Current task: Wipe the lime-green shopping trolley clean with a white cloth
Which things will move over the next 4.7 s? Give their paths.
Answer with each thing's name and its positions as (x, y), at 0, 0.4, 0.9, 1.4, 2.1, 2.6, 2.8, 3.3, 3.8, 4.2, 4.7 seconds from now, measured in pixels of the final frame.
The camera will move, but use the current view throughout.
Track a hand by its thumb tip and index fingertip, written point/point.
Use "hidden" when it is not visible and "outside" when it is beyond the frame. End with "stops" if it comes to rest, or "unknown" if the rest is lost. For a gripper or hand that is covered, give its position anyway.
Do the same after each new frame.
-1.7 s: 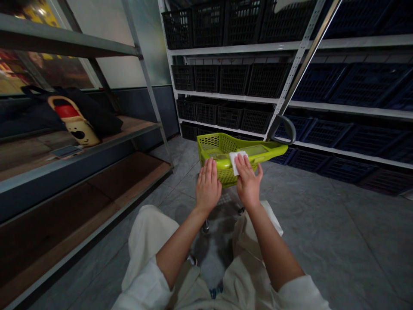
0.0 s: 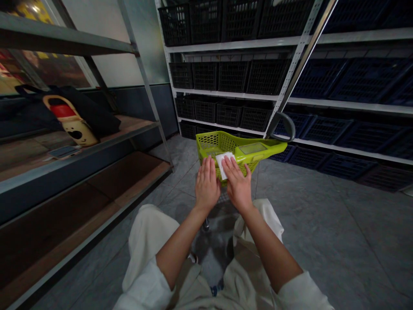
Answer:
lime-green shopping trolley: (232, 152) (233, 152) (227, 152) (229, 155) (234, 152) (231, 157) (231, 156) (228, 158) (230, 158) (226, 161) (224, 160)
white cloth: (223, 163) (222, 162) (233, 158) (239, 158) (224, 162) (256, 151) (262, 150) (254, 153) (254, 153) (250, 158) (241, 160)
left hand: (217, 178)/(213, 159) (219, 178)/(213, 159) (218, 178)/(213, 159) (217, 178)/(213, 159) (218, 178)/(213, 159) (214, 177)/(211, 158) (211, 177)/(209, 158) (198, 174)/(199, 155) (226, 179)/(228, 157) (219, 183)/(221, 160) (217, 183)/(218, 161)
right hand: (230, 178)/(222, 160) (228, 178)/(220, 159) (234, 174)/(230, 154) (242, 174)/(237, 153) (229, 177)/(223, 158) (260, 166)/(255, 148) (267, 164)/(261, 147) (259, 166)/(253, 151) (258, 167)/(252, 150) (254, 173)/(250, 154) (245, 177)/(240, 156)

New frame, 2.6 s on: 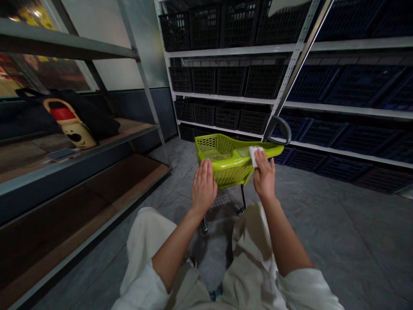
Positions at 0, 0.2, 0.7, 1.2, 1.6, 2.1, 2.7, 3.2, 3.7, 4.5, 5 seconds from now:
lime-green shopping trolley: (230, 159) (230, 159) (227, 161) (230, 161) (225, 164) stops
white cloth: (254, 154) (260, 153) (253, 156) (253, 156) (248, 161) (240, 163) (245, 163) (240, 166) (235, 164) (239, 163) (244, 161)
left hand: (213, 180)/(211, 161) (210, 180)/(209, 161) (198, 176)/(199, 158) (225, 182)/(227, 160) (219, 185)/(220, 163) (216, 186)/(218, 163) (217, 186)/(218, 163) (220, 185)/(218, 163) stops
right hand: (259, 169)/(253, 151) (265, 166)/(259, 150) (258, 169)/(252, 154) (257, 169)/(251, 153) (253, 176)/(248, 157) (244, 179)/(239, 159) (247, 179)/(245, 160) (243, 182)/(240, 162) (240, 180)/(236, 161) (240, 180)/(238, 160) (243, 178)/(243, 159)

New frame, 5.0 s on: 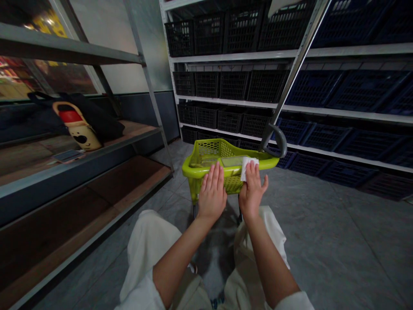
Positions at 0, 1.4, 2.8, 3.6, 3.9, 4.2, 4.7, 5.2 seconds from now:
white cloth: (248, 165) (239, 168) (227, 169) (253, 166) (229, 170) (256, 164) (252, 165) (245, 166)
right hand: (247, 182)/(247, 163) (243, 185)/(239, 166) (233, 186)/(227, 166) (253, 183)/(253, 163) (231, 187)/(225, 169) (255, 181)/(256, 162) (253, 182)/(252, 162) (249, 183)/(244, 163)

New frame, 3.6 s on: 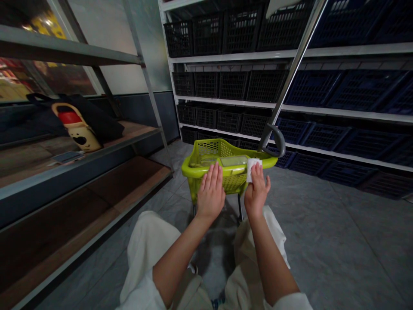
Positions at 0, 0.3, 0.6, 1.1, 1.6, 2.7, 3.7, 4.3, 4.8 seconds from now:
white cloth: (252, 166) (228, 170) (255, 164) (252, 165) (245, 166) (240, 166) (231, 167) (241, 164) (250, 163)
right hand: (252, 184)/(252, 164) (231, 188)/(225, 169) (255, 181)/(255, 162) (253, 182)/(251, 163) (249, 183)/(244, 164) (245, 183)/(239, 164) (236, 184)/(231, 164) (241, 181)/(239, 161) (250, 179)/(249, 160)

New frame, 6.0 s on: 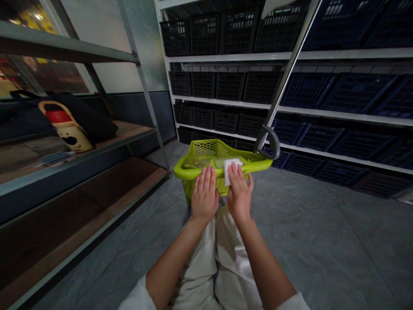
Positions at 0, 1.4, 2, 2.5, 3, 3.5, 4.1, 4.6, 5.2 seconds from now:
white cloth: (230, 168) (242, 168) (248, 168) (234, 169) (227, 170) (221, 170) (223, 170) (221, 170) (233, 168)
right hand: (233, 185)/(229, 164) (244, 185)/(241, 166) (247, 185)/(248, 166) (240, 186)/(236, 168) (234, 188)/(227, 171) (227, 188)/(219, 170) (230, 188)/(222, 169) (227, 188)/(220, 169) (239, 186)/(232, 166)

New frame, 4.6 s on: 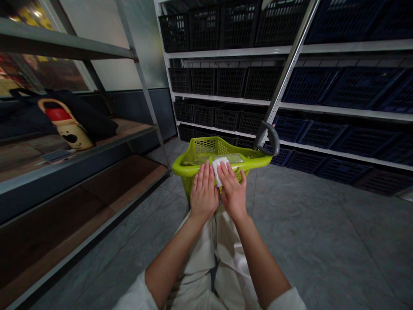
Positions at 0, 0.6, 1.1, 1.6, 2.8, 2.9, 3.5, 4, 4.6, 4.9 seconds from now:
white cloth: (219, 167) (231, 165) (226, 165) (219, 167) (244, 163) (244, 163) (239, 164) (244, 162) (221, 167) (234, 165)
right hand: (224, 185)/(217, 166) (237, 183)/(230, 163) (232, 182)/(225, 163) (227, 185)/(218, 167) (245, 180)/(242, 160) (244, 180)/(243, 160) (239, 181)/(236, 161) (243, 180)/(241, 160) (226, 185)/(222, 164) (238, 182)/(234, 162)

